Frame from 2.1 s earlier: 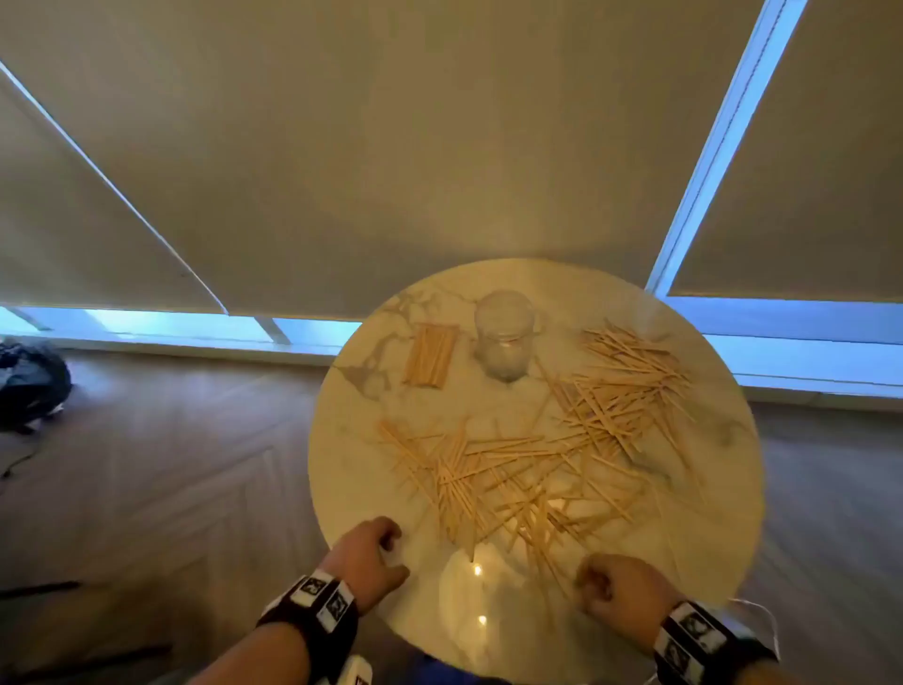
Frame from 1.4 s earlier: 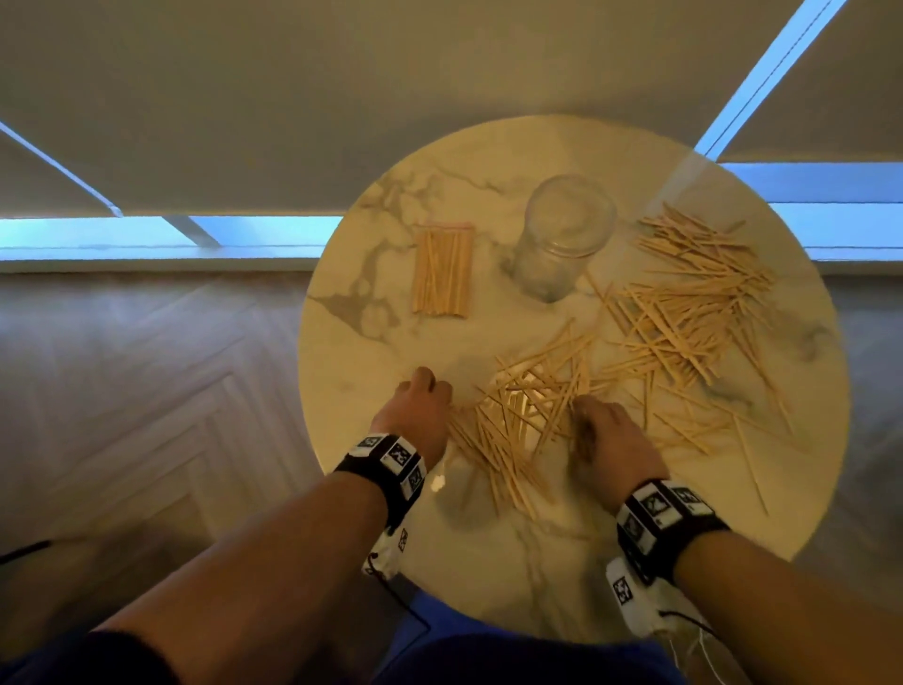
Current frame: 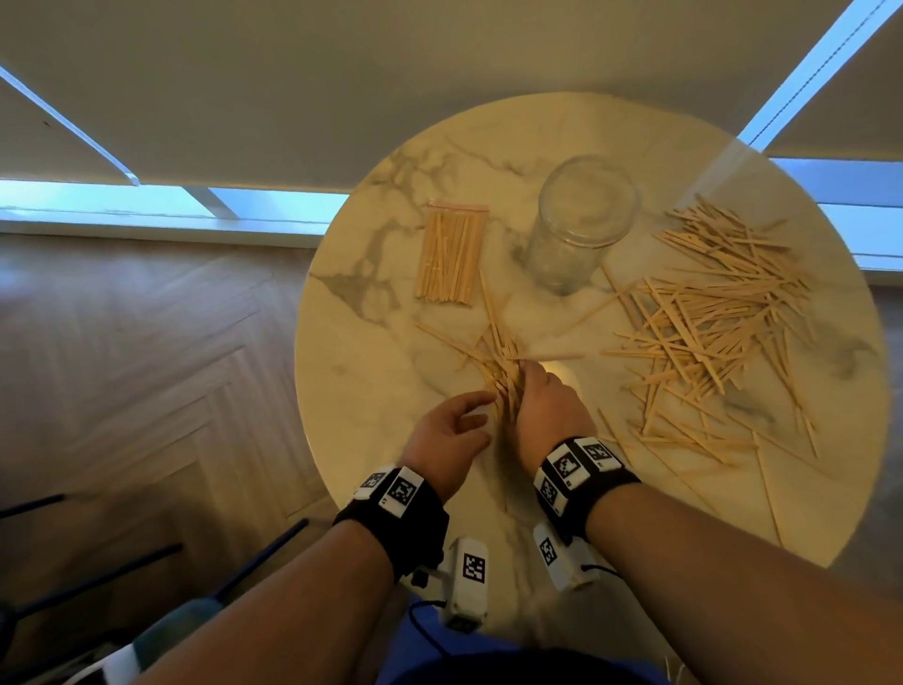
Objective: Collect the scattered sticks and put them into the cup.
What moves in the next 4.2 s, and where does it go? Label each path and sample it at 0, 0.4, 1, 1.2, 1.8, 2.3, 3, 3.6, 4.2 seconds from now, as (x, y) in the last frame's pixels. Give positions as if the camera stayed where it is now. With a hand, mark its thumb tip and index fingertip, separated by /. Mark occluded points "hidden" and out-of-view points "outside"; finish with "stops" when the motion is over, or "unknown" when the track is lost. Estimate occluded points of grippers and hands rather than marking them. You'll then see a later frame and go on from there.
bunch of wooden sticks: (505, 370) (525, 367) (547, 368) (525, 380) (572, 373) (550, 358) (660, 269) (786, 192) (828, 163)
bunch of wooden sticks: (505, 410) (559, 435) stops
left hand: (488, 439)/(498, 396) (450, 434)/(449, 403) (440, 330)/(492, 361) (473, 312)/(552, 357) (400, 297)/(420, 295) (545, 371)/(550, 401) (616, 315)/(630, 346) (628, 304)/(700, 348) (670, 241)/(720, 284)
right hand: (521, 398)/(526, 366) (533, 383)/(549, 384) (532, 374)/(540, 377) (522, 395)/(520, 393) (561, 378)/(584, 401) (553, 369)/(577, 378) (636, 238)/(619, 294) (839, 84)/(784, 159) outside/(856, 98)

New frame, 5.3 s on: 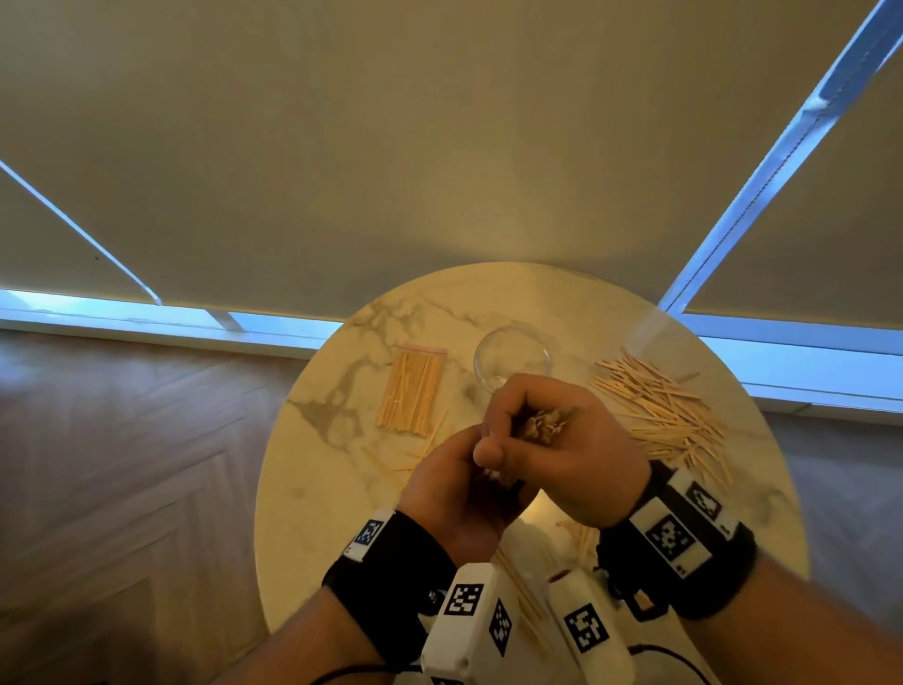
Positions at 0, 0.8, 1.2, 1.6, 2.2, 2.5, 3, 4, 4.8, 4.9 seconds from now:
bunch of wooden sticks: (533, 435) (539, 352) (516, 379) (496, 377) stops
bunch of wooden sticks: (642, 381) (642, 381) (642, 381) (642, 381) (630, 393) (615, 411) (649, 357) (617, 370) (511, 418) (527, 409)
left hand: (504, 426)/(519, 425) (519, 397)/(488, 328) (506, 392)/(487, 331) (498, 429)/(464, 387) (577, 529)/(569, 500) (582, 550)/(573, 501) (583, 529)/(579, 491) (535, 436)/(582, 433) (481, 433)/(489, 436) (485, 415)/(505, 422)
right hand: (475, 446)/(497, 438) (505, 324)/(522, 347) (480, 365)/(505, 379) (607, 397)/(613, 386) (651, 405)/(645, 393) (635, 414)/(628, 402) (645, 370)/(643, 367) (576, 368)/(580, 417) (440, 415)/(470, 429) (463, 393)/(489, 418)

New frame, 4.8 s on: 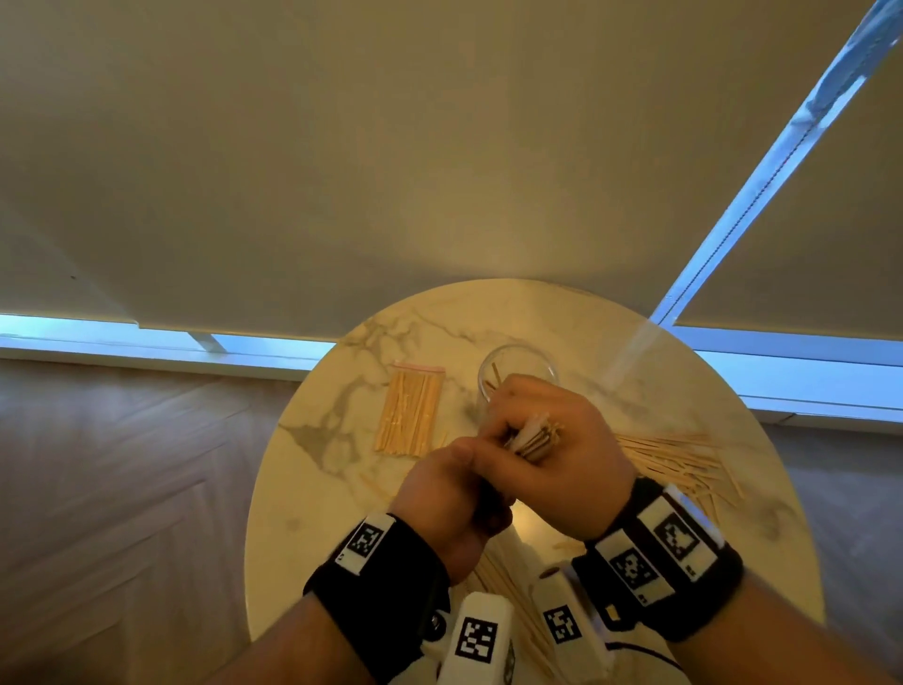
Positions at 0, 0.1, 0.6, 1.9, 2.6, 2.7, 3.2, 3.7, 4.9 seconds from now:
bunch of wooden sticks: (531, 441) (545, 429) (543, 367) hidden hidden hidden hidden hidden hidden
bunch of wooden sticks: (508, 593) (508, 593) (508, 593) (473, 572) (474, 549) (474, 539) (462, 519) (472, 533) (722, 411)
left hand: (494, 456)/(505, 460) (498, 437)/(520, 443) (535, 421)/(488, 342) (418, 546)/(416, 519) (458, 577)/(450, 540) (464, 576)/(458, 537) (434, 570)/(437, 548) (429, 586)/(430, 570) (531, 462)/(590, 481)
right hand: (459, 439)/(491, 454) (480, 415)/(509, 441) (508, 355)/(529, 378) (519, 612)/(518, 582) (498, 581)/(503, 545) (478, 579)/(500, 545) (497, 538)/(498, 523) (509, 550)/(508, 530) (656, 355)/(637, 409)

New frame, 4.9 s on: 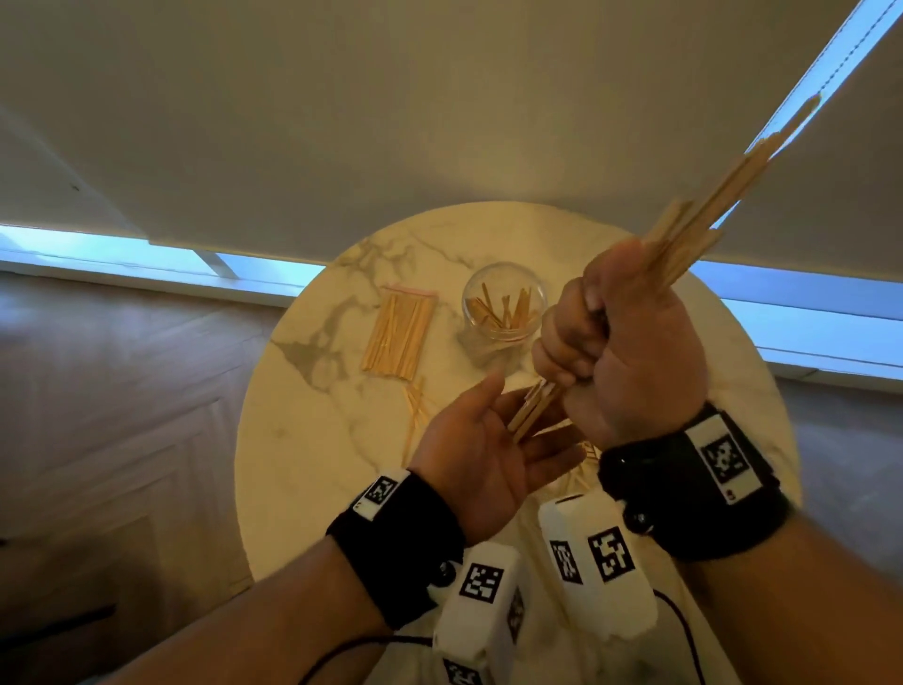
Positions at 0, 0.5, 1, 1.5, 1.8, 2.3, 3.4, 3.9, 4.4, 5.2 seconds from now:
bunch of wooden sticks: (649, 268) (582, 366) (526, 350) (492, 355) (510, 337) (534, 281) hidden hidden hidden hidden
bunch of wooden sticks: (641, 400) (641, 400) (641, 400) (641, 400) (641, 400) (641, 400) (641, 400) (561, 451) (521, 460) (516, 410)
bunch of wooden sticks: (594, 455) (594, 455) (594, 455) (594, 455) (594, 455) (594, 455) (594, 455) (565, 490) (555, 494) (555, 494)
left hand: (501, 378)/(560, 400) (532, 369)/(577, 357) (492, 364)/(516, 341) (482, 384)/(494, 350) (476, 352)/(498, 350) (508, 332)/(479, 260) (420, 445)/(428, 394) (497, 497)/(497, 470) (492, 495)/(490, 473) (456, 452)/(456, 445)
right hand: (624, 246)/(599, 311) (522, 337)/(521, 368) (457, 341)/(457, 289) (424, 382)/(427, 267) (434, 310)/(454, 342) (506, 254)/(523, 283) (650, 374)/(648, 350) (601, 452)/(598, 427) (550, 484)/(549, 448) (516, 424)/(516, 398)

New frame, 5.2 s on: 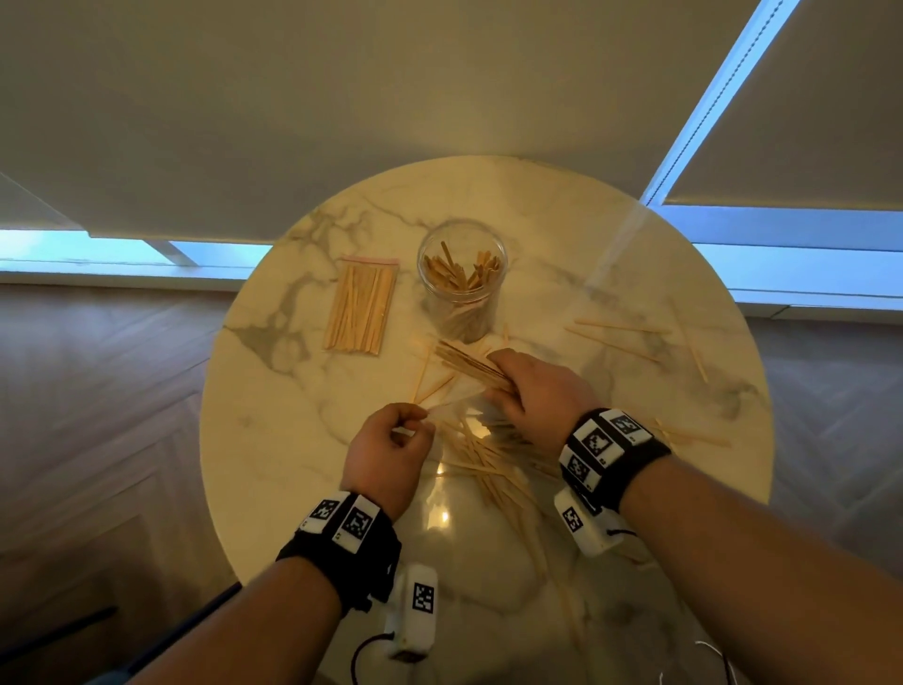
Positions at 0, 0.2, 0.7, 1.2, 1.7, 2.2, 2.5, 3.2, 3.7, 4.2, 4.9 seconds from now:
bunch of wooden sticks: (487, 373) (475, 382) (549, 221) (621, 172) (704, 155) (653, 184) (617, 240) (521, 290) (519, 193) (471, 241) (454, 252)
left hand: (426, 422)/(426, 416) (425, 423)/(424, 419) (469, 337)/(505, 362) (447, 291)/(461, 273) (523, 320)/(535, 326) (516, 299)/(575, 295) (521, 299)/(568, 283) (488, 303)/(518, 287) (443, 269)/(436, 245) (472, 295)/(433, 224) (470, 296)/(440, 232)
right hand: (485, 387)/(484, 361) (476, 395)/(495, 389) (535, 216)/(532, 237) (609, 160)/(576, 219) (689, 119)/(644, 195) (570, 193)/(563, 253) (512, 256)/(560, 240) (438, 330)/(464, 302) (486, 159)/(506, 199) (434, 240)/(466, 186) (424, 237)/(416, 208)

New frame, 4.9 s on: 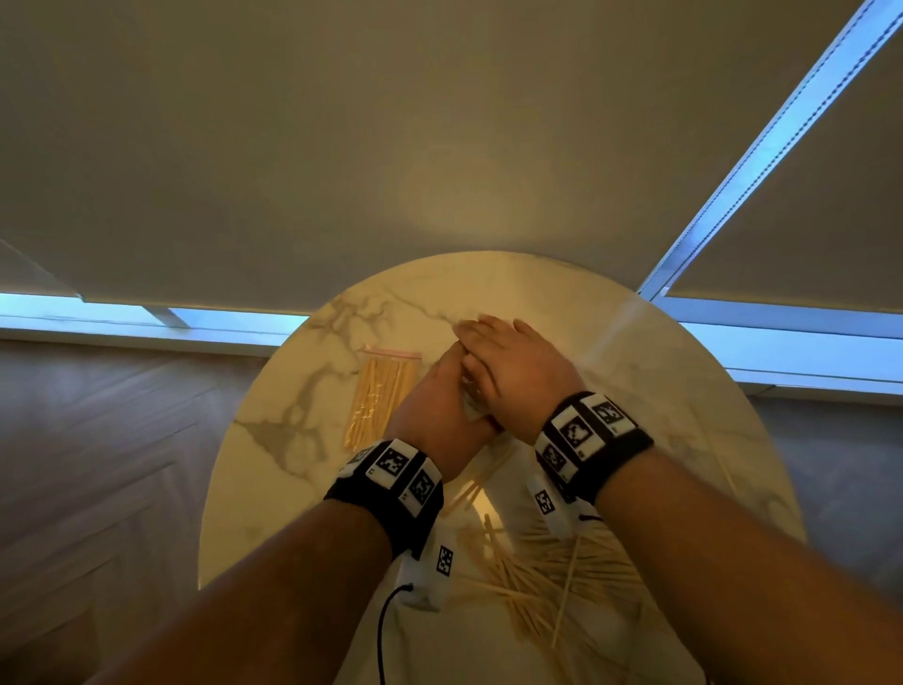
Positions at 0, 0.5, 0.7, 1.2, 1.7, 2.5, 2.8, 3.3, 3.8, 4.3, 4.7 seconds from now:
bunch of wooden sticks: (553, 576) (553, 576) (553, 576) (553, 576) (626, 579) (584, 570) (606, 519) outside (766, 445) (671, 459) (634, 445)
left hand: (513, 416)/(479, 345) (486, 426)/(463, 347) (483, 412)/(474, 355) (478, 533)/(460, 451) (506, 606)/(513, 580) (482, 607)/(477, 583) (493, 570)/(485, 553) (526, 480)/(573, 486) (565, 453)/(601, 435) (573, 445)/(588, 415) (561, 452)/(581, 445)
right hand: (468, 354)/(456, 321) (481, 411)/(476, 379) (461, 402)/(461, 374) (699, 451)/(715, 437) (635, 496)/(618, 484) (570, 550)/(554, 535) (577, 500)/(572, 488) (701, 354)/(694, 426) (626, 404)/(618, 424) (570, 482)/(570, 427) (545, 462)/(555, 444)

